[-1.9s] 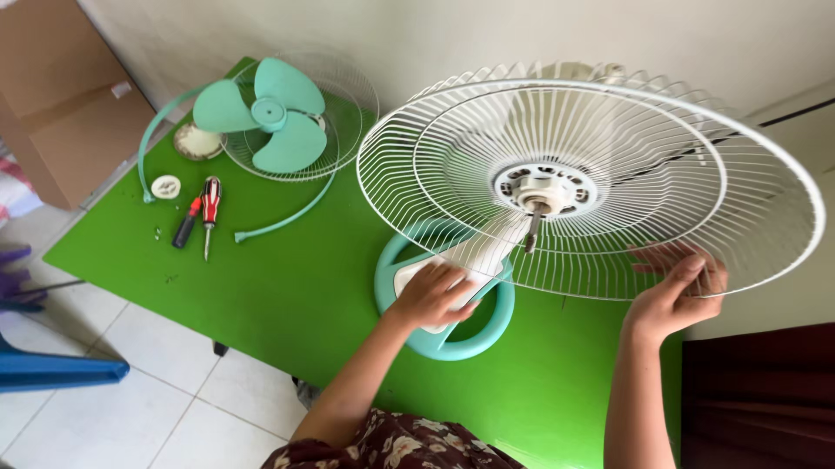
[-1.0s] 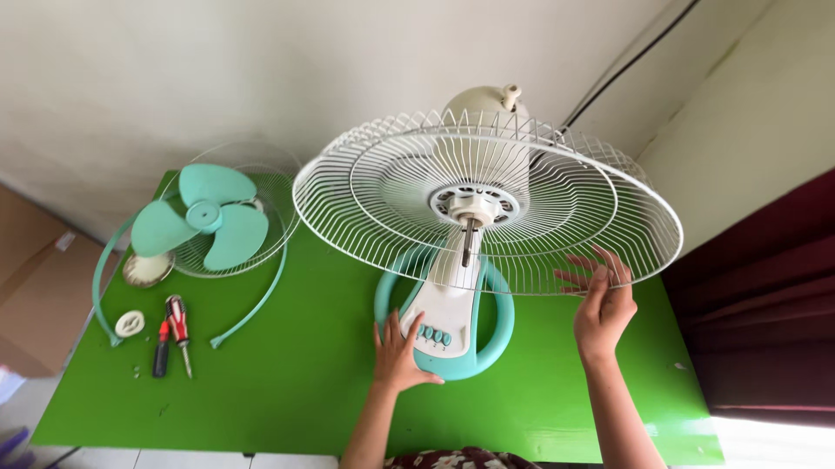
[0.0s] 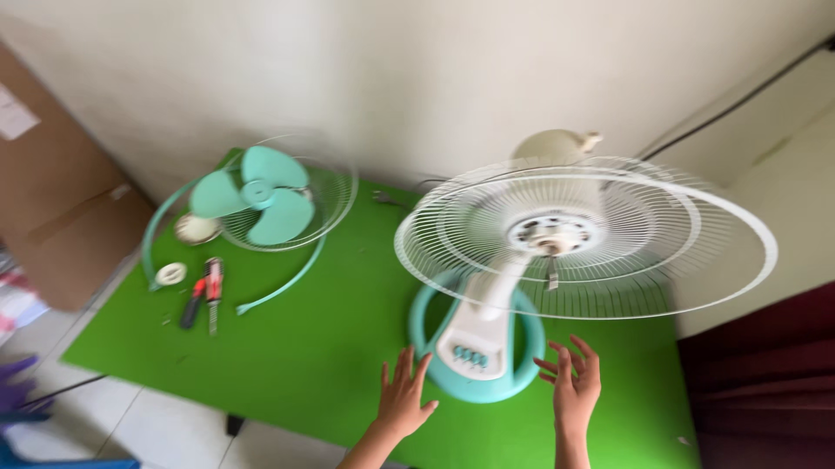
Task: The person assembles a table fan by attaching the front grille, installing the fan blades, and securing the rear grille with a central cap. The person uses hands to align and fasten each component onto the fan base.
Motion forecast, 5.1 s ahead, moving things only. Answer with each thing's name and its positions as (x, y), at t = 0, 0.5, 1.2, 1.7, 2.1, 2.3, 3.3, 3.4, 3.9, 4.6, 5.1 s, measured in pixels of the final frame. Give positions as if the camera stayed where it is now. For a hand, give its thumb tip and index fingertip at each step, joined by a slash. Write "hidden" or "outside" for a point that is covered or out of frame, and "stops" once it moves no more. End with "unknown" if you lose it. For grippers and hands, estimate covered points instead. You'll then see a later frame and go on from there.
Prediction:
teal three-blade fan propeller: (257, 194) (257, 194) (257, 194) (257, 194) (257, 194) (257, 194) (251, 188) (260, 194) (258, 198) (172, 257) (132, 306)
left hand: (437, 405)/(425, 353) outside/(287, 443) (125, 442)/(117, 411) (79, 339)/(92, 323) (53, 285)/(77, 272) (58, 270)/(85, 259) (200, 170)/(229, 175) (221, 171)/(247, 178) (260, 169)/(272, 186) (186, 243)/(200, 259) (134, 287)/(147, 304)
right hand: (564, 352)/(572, 338) (390, 425)/(388, 416) (239, 366)/(244, 360) (161, 316)/(167, 314) (150, 293)/(162, 293) (142, 292)/(154, 294) (230, 243)/(245, 252) (237, 248)/(249, 256) (221, 242)/(234, 247) (110, 305)/(126, 309) (75, 382)/(95, 382)

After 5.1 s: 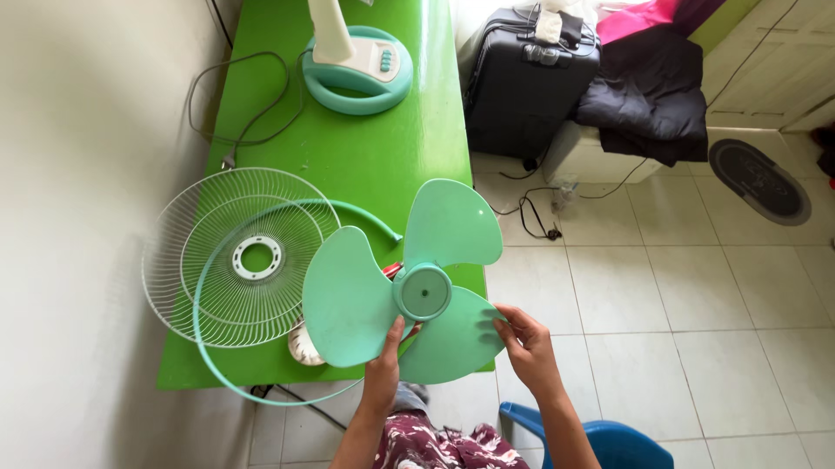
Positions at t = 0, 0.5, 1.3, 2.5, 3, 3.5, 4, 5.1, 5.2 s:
teal three-blade fan propeller: (423, 292) (465, 242) (525, 218) (445, 91) (418, 73) (411, 66) (393, 10) (354, 6) (359, 9)
table fan body with white rear grille and teal base: (355, 63) (355, 63) (355, 63) (355, 63) (355, 63) (355, 63) (355, 63) outside outside
left hand: (399, 321)/(409, 312) (444, 263)/(452, 258) (534, 235)/(532, 230) (450, 88)/(443, 90) (435, 62)/(426, 75) (437, 51)/(418, 72) (419, 12)/(395, 6) outside (374, 1)/outside
right hand: (496, 324)/(489, 310) (532, 267)/(525, 256) (590, 218)/(580, 212) (490, 72)/(481, 73) (443, 46)/(428, 47) (423, 33)/(406, 36) outside outside outside

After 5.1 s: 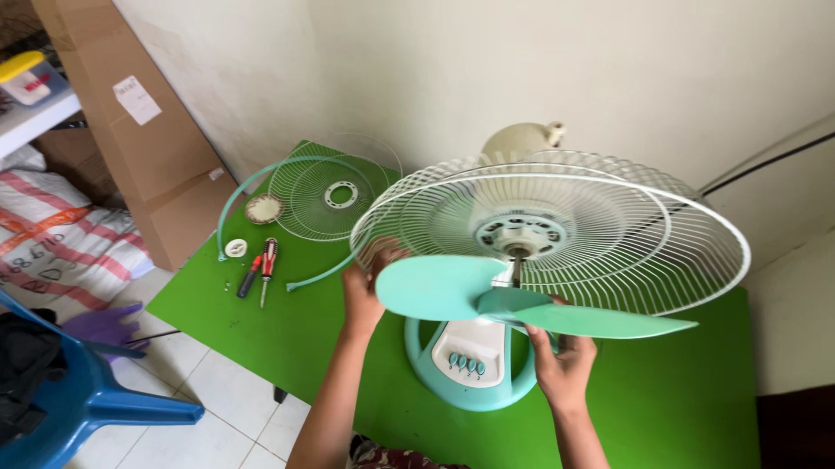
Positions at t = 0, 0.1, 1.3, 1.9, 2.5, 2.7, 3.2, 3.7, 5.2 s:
teal three-blade fan propeller: (511, 307) (497, 309) (487, 299) (491, 287) (485, 287) (486, 288) (486, 285) (494, 279) (488, 271)
table fan body with white rear grille and teal base: (518, 245) (503, 244) (482, 232) stops
left hand: (392, 254)/(396, 244) (379, 266)/(382, 255) (455, 337)/(461, 319) (474, 299)/(473, 261) (477, 293)/(471, 249) (478, 293)/(476, 247) (476, 290)/(475, 252) (484, 286)/(476, 251) (476, 274)/(488, 233)
right hand: (532, 325)/(549, 301) (519, 325)/(532, 302) (494, 313)/(501, 290) (498, 298)/(508, 277) (494, 297)/(506, 277) (492, 297)/(506, 279) (491, 292)/(512, 270) (502, 285)/(523, 257) (494, 282)/(497, 261)

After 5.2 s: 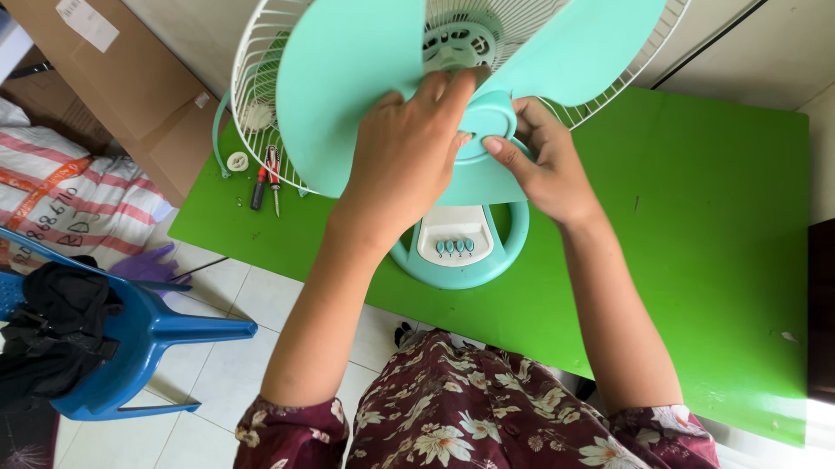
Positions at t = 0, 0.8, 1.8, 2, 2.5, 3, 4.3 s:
teal three-blade fan propeller: (478, 128) (472, 125) (453, 52) (448, 59) (442, 56) (443, 48) (433, 52)
table fan body with white rear grille and teal base: (457, 72) (464, 67) (435, 15) (436, 11) outside outside outside
left hand: (464, 134)/(470, 73) (248, 73)/(252, 28) outside outside outside outside outside
right hand: (486, 142)/(488, 117) (482, 136)/(488, 116) (461, 63)/(470, 51) (458, 72)/(462, 60) (452, 71)/(453, 64) (454, 64)/(457, 54) (442, 68)/(442, 56)

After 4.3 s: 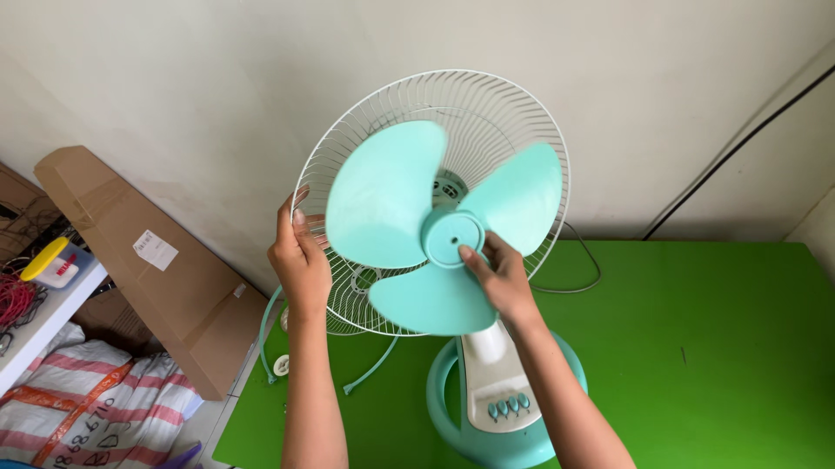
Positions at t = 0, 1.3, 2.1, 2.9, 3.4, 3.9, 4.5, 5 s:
teal three-blade fan propeller: (453, 238) (450, 307) (485, 307) (496, 320) (495, 329) (482, 321) (465, 302) (466, 304)
table fan body with white rear grille and teal base: (449, 202) (442, 265) (467, 271) (467, 271) (467, 271) (474, 275) stops
left hand: (299, 214)/(303, 188) (290, 255)/(298, 233) (461, 337)/(441, 319) (464, 331)/(437, 311) (485, 350)/(469, 308) (478, 339)/(444, 308) (467, 312)/(414, 301) (492, 303)/(418, 299)
right hand: (460, 249)/(460, 239) (461, 321)/(474, 303) (486, 322)/(496, 305) (513, 335)/(524, 304) (542, 356)/(565, 335) (626, 284)/(624, 247) (602, 308)/(597, 262) (616, 307)/(603, 273)

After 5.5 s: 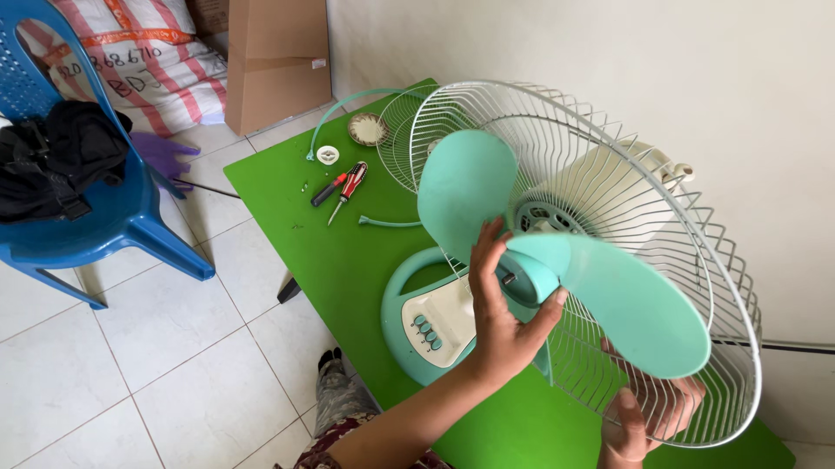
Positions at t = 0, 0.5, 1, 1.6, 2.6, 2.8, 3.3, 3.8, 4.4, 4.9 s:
teal three-blade fan propeller: (524, 275) (540, 275) (524, 263) (507, 277) (559, 298) (559, 308) (564, 296) (551, 302) (502, 278) (497, 279)
table fan body with white rear grille and teal base: (548, 234) (571, 254) (549, 234) (541, 249) (561, 254) (570, 258) (567, 247) (549, 252) (524, 256) (521, 259)
left hand: (560, 292)/(505, 236) (560, 305)/(554, 260) (542, 308)/(515, 228) (387, 123)/(420, 93) (383, 273)/(417, 233) (402, 304)/(427, 248) (416, 328)/(427, 264) (391, 296)/(416, 244) (356, 176)/(392, 170) (359, 165)/(398, 149)
right hand: (623, 393)/(632, 350) (626, 383)/(652, 372) (623, 378)/(650, 347) (472, 318)/(503, 325) (533, 281)/(623, 325) (533, 294)/(631, 326) (533, 289)/(618, 311) (509, 296)/(614, 313) (490, 285)/(538, 305) (498, 300)/(515, 308)

